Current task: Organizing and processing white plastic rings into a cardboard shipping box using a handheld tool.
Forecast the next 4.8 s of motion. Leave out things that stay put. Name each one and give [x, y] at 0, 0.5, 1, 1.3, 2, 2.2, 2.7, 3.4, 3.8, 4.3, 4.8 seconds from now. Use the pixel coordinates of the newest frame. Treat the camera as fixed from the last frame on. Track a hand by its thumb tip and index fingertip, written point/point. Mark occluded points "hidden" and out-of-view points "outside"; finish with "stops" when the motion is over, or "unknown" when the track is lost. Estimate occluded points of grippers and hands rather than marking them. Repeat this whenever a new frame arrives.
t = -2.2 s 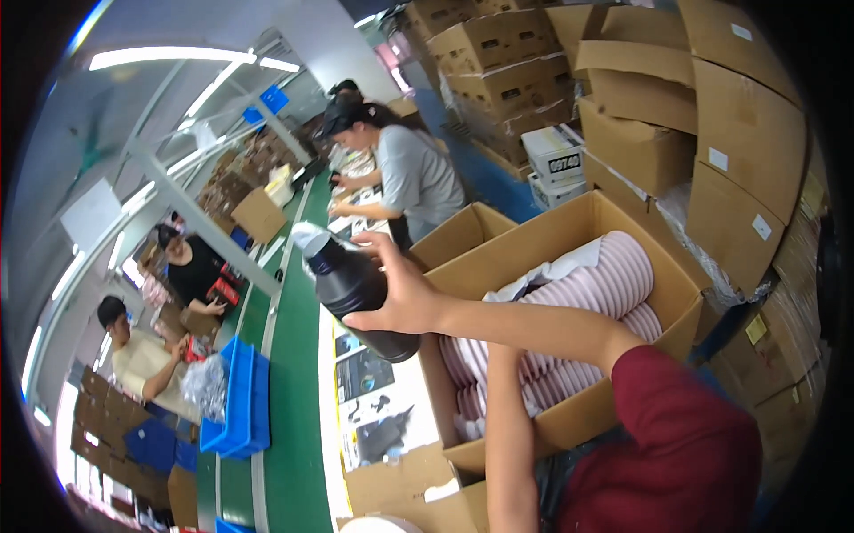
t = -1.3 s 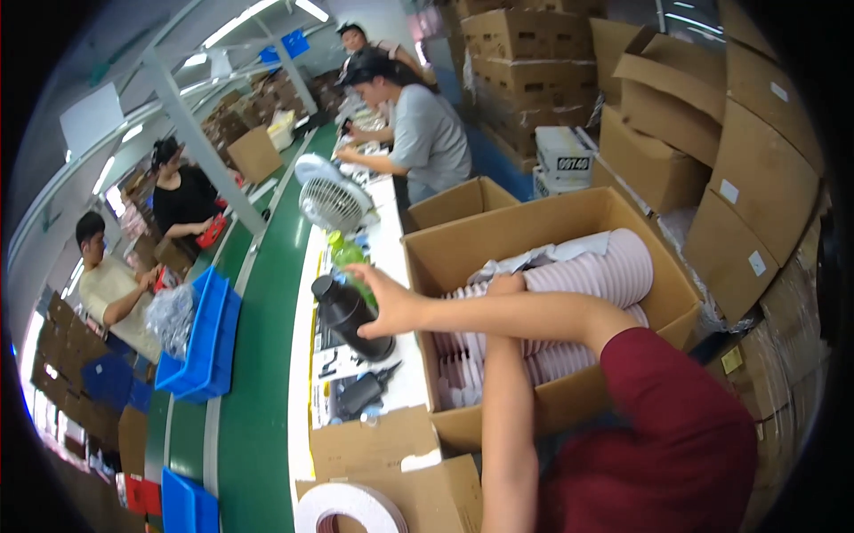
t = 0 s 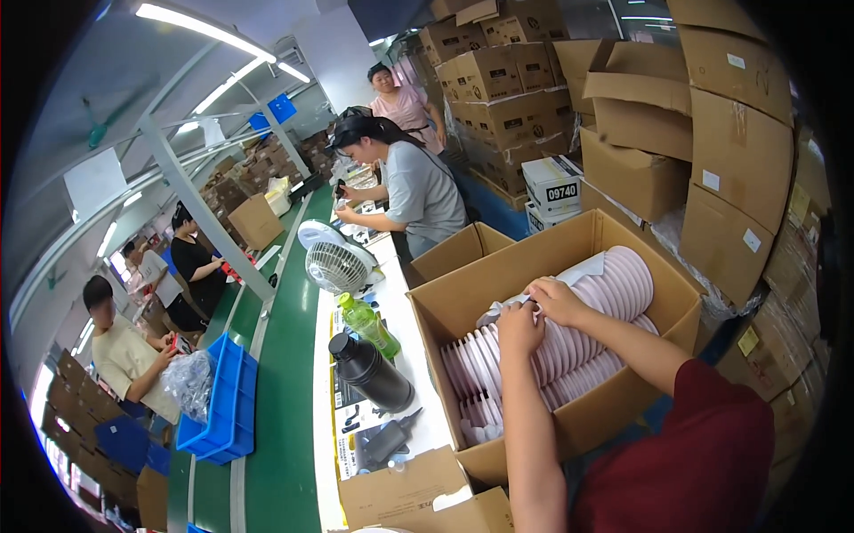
left hand: [541, 316]/[535, 312] [537, 310]/[535, 307] [542, 309]/[534, 309] [548, 314]/[540, 309] [555, 314]/[550, 304] [552, 310]/[546, 301] [551, 316]/[547, 308] [540, 305]/[534, 305] [535, 305]/[527, 308] [541, 309]/[534, 313] [550, 330]/[548, 328]
right hand: [532, 289]/[530, 292] [537, 280]/[531, 289] [533, 277]/[526, 284] [536, 275]/[527, 284] [540, 274]/[530, 287] [540, 273]/[529, 284] [536, 280]/[527, 291] [538, 274]/[529, 281] [533, 280]/[526, 288] [543, 279]/[539, 287] [579, 281]/[579, 275]

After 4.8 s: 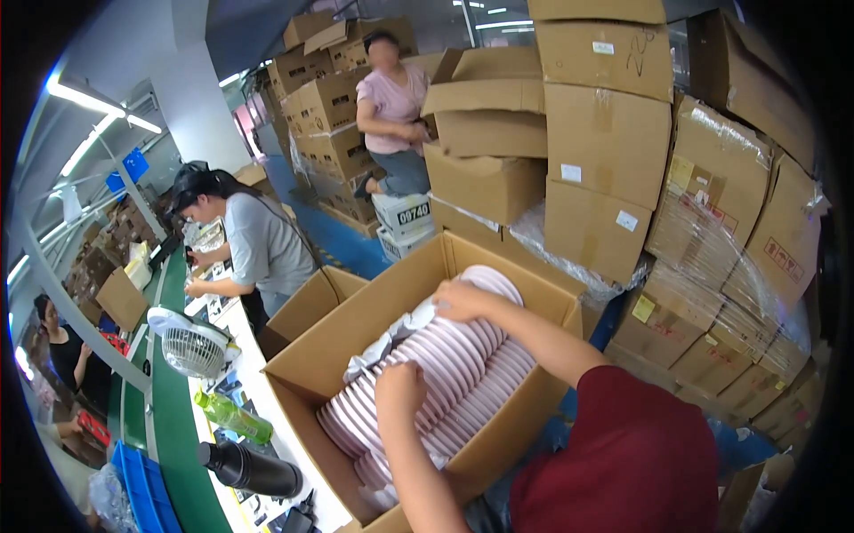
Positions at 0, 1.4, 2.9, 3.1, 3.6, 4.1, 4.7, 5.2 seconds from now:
black bottle with blue label: [254, 473] [254, 473] [254, 473] [254, 473] [254, 473] [230, 428] [382, 324] [393, 317]
black bottle cap: [209, 454] [209, 454] [209, 454] [209, 454] [209, 454] [198, 379] [358, 341] [356, 349]
left hand: [421, 372]/[418, 370] [422, 374]/[418, 372] [422, 376]/[419, 375] [417, 375]/[415, 373] [416, 359]/[412, 348] [402, 353]/[394, 342] [362, 358]/[335, 336] [375, 349]/[346, 337]
right hand: [441, 310]/[440, 303] [439, 301]/[445, 299] [456, 307]/[449, 301] [446, 297]/[445, 288] [291, 434]/[264, 395] [258, 450]/[220, 392] [399, 342]/[378, 289] [402, 334]/[383, 293]

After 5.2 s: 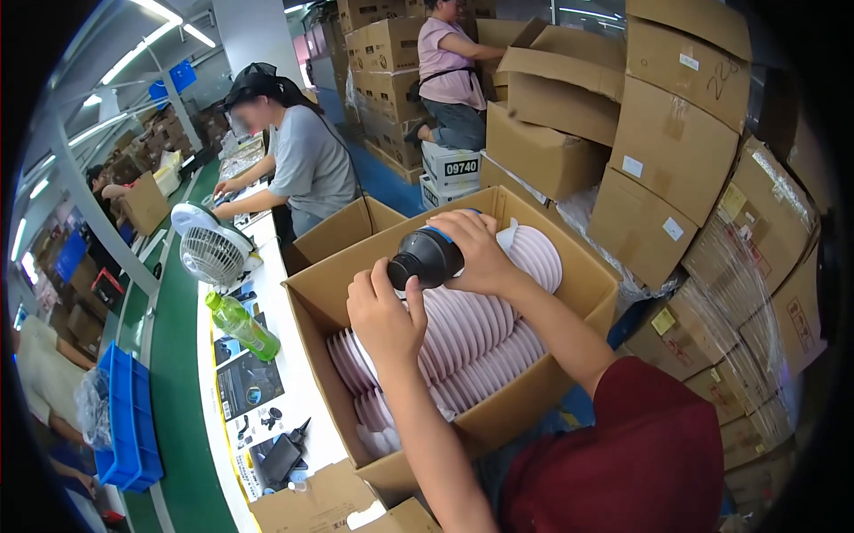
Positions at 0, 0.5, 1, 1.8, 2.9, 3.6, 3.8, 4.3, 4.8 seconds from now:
black bottle with blue label: [440, 251] [452, 244] [453, 234] [454, 234] [444, 245] [448, 239] [444, 237] [450, 231] [458, 249]
black bottle cap: [399, 272] [397, 285] [400, 262] [403, 261] [398, 279] [403, 267] [394, 275] [384, 292] [381, 301]
left hand: [415, 279]/[386, 260] [393, 279]/[387, 287] [412, 277]/[388, 253] [408, 274]/[387, 253] [391, 276]/[382, 284] [409, 280]/[388, 261] [389, 275]/[381, 278] [349, 282]/[383, 293] [337, 302]/[388, 300]
right hand: [441, 272]/[434, 225] [444, 267]/[431, 235] [451, 260]/[441, 216] [457, 262]/[443, 217] [441, 273]/[428, 232] [445, 266]/[437, 221] [441, 262]/[428, 226] [449, 258]/[456, 202] [449, 272]/[469, 210]

